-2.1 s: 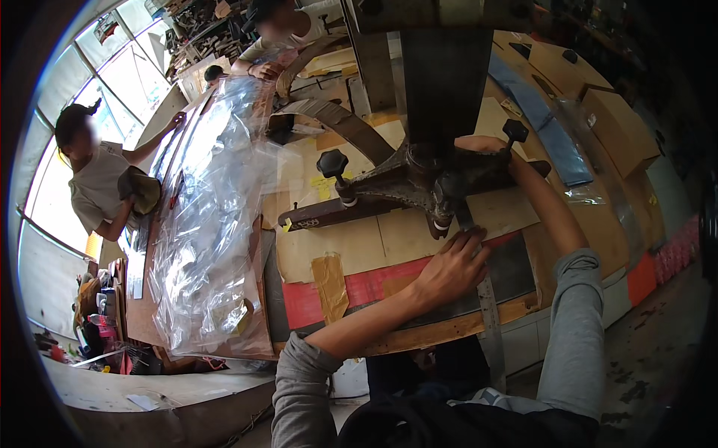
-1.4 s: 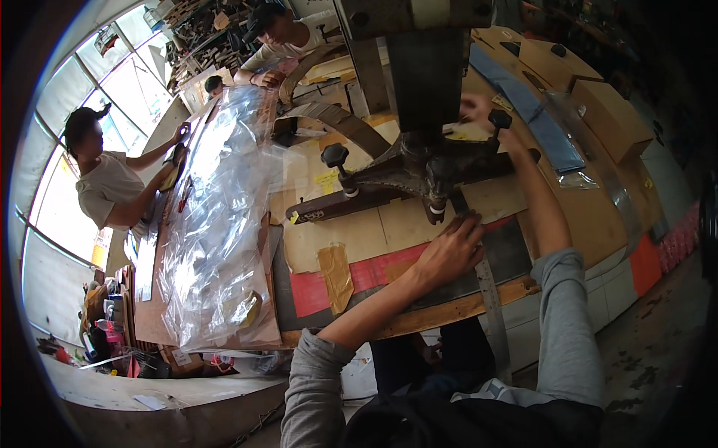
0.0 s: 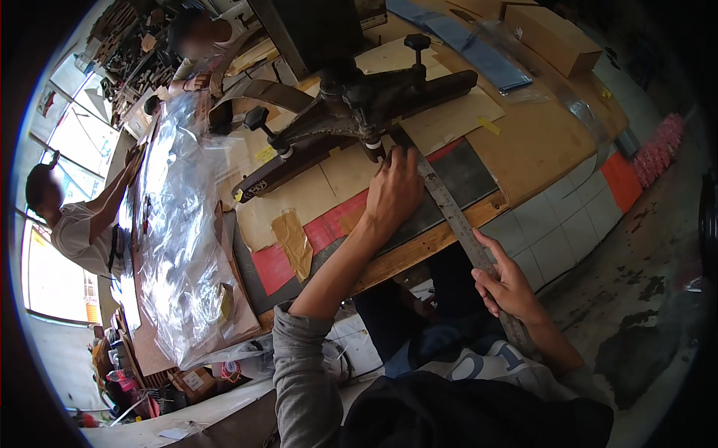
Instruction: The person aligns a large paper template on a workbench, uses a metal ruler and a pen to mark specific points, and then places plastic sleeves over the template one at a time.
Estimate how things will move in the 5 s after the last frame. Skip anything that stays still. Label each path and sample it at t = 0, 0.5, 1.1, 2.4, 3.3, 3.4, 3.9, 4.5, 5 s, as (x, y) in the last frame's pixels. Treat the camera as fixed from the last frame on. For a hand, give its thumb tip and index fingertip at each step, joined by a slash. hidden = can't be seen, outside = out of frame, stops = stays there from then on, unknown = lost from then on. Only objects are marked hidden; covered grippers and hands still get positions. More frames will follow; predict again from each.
long metal ruler: (463, 233) (462, 233) (473, 253) (473, 245) (464, 227) (464, 226) (464, 223) (492, 221) (518, 219)
left hand: (414, 178)/(409, 159) (411, 178)/(408, 161) (403, 171)/(400, 158) (401, 171)/(401, 152) (408, 182)/(404, 163) (409, 180)/(406, 159) stops

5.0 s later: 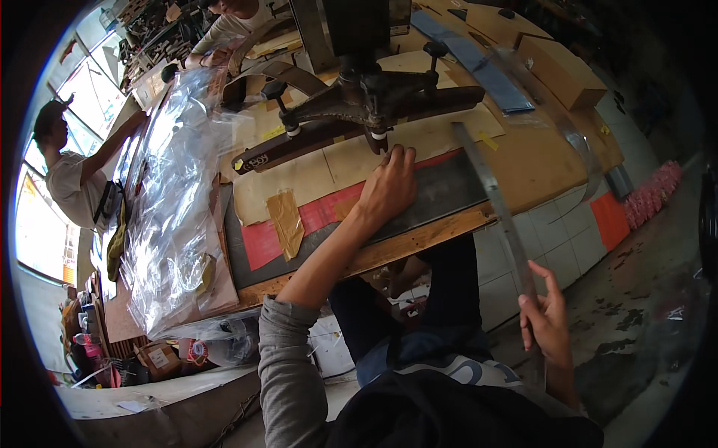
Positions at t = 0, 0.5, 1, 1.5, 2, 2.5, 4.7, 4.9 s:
long metal ruler: (507, 226) (537, 153) (489, 105) stops
left hand: (407, 176)/(411, 153) (385, 279)/(390, 240) (371, 265)/(383, 232) (369, 263)/(381, 231) (371, 263)/(381, 233) (356, 244)/(348, 214) (297, 163)/(298, 141) (272, 173)/(274, 154)
right hand: (520, 299)/(525, 265) (520, 138)/(520, 115) (484, 88)/(481, 81) (481, 154)/(478, 145) stops

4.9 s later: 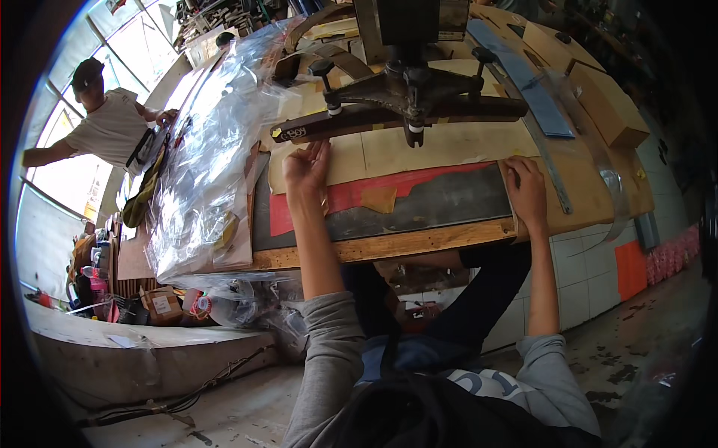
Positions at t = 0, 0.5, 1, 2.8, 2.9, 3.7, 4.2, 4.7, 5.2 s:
clear plastic sleeve: (599, 156) (599, 156) (599, 156) (599, 156) (613, 175) (606, 167) (617, 182) (626, 227) (489, 257)
left hand: (310, 149)/(315, 133) (316, 147)/(318, 130) (300, 150)/(308, 138) (250, 218)/(249, 208) (251, 218)/(250, 208) (254, 221)/(255, 218) (256, 218)/(256, 214) (408, 268)/(422, 251) (294, 263)/(409, 205)
right hand: (511, 170)/(508, 162) (512, 169)/(509, 160) (513, 169)/(510, 160) (581, 143)/(590, 144) (583, 146)/(594, 147) (593, 158)/(608, 158) (618, 147)/(610, 157) (632, 223)/(618, 200) (486, 325)/(513, 246)

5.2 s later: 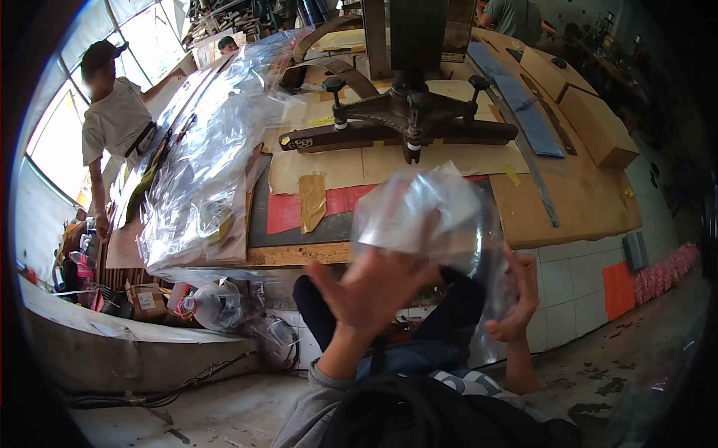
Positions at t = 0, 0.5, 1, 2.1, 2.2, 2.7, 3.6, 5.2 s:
clear plastic sleeve: (480, 252) (323, 277) (419, 269) (417, 294) (421, 290) (424, 280) (427, 279) (409, 285)
left hand: (295, 256)/(406, 207) (180, 221)/(220, 190) (401, 319)/(399, 263) (402, 307)/(411, 299) (404, 306)/(417, 297) (407, 308)/(413, 302) (414, 308)/(421, 298) (404, 305)/(414, 298)
right hand: (476, 326)/(502, 253) (393, 326)/(411, 302) (481, 277)/(474, 234) (444, 315)/(436, 301) (457, 257)/(451, 243) (421, 219)/(421, 197) (423, 220)/(423, 201) (286, 121)/(319, 120)

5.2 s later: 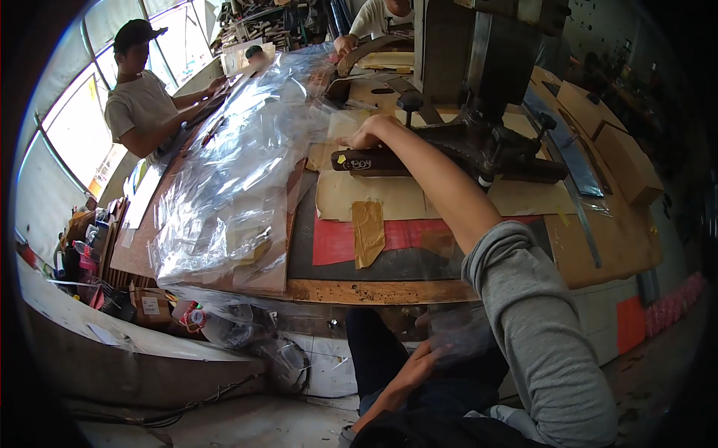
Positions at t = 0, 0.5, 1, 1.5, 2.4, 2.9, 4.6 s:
clear plastic sleeve: (451, 325) (451, 318) (448, 316) (451, 317) (444, 333) (412, 343) (427, 324)
left hand: (446, 345)/(454, 338) (442, 346)/(451, 338) (440, 348)/(449, 341) (441, 351)/(448, 345) (435, 355)/(443, 350) (414, 355)/(417, 348) (426, 354)/(430, 337)
right hand: (331, 140)/(362, 143) (324, 131)/(358, 156) (341, 159)/(348, 146) (408, 200)/(389, 185) (386, 209)/(380, 180) (368, 190)/(383, 160) (454, 221)/(437, 215)

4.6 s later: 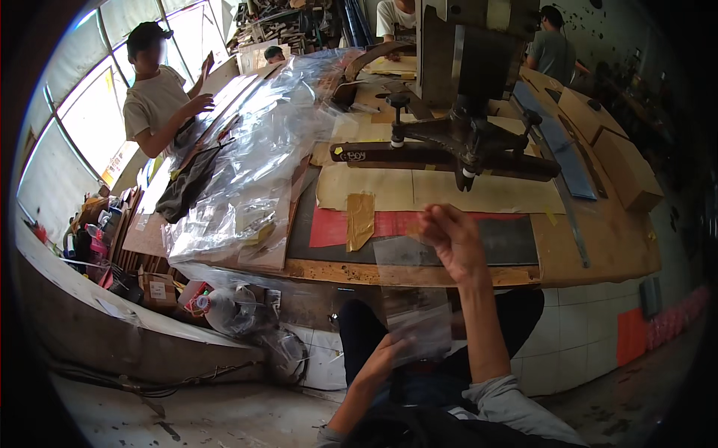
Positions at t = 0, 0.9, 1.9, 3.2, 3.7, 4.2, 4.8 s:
clear plastic sleeve: (415, 311) (460, 283) (451, 284) (458, 285) stops
left hand: (412, 340)/(419, 325) (451, 285)/(455, 277) (414, 279)/(432, 219) (421, 289)/(444, 229) (419, 290)/(442, 231) (421, 285)/(445, 225) (426, 275)/(450, 216)
right hand: (438, 210)/(423, 204) (498, 210)/(508, 178) (469, 234)/(469, 211) (454, 239)/(454, 220) (454, 238)/(455, 221) (457, 232)/(462, 223) (476, 258)/(469, 244)

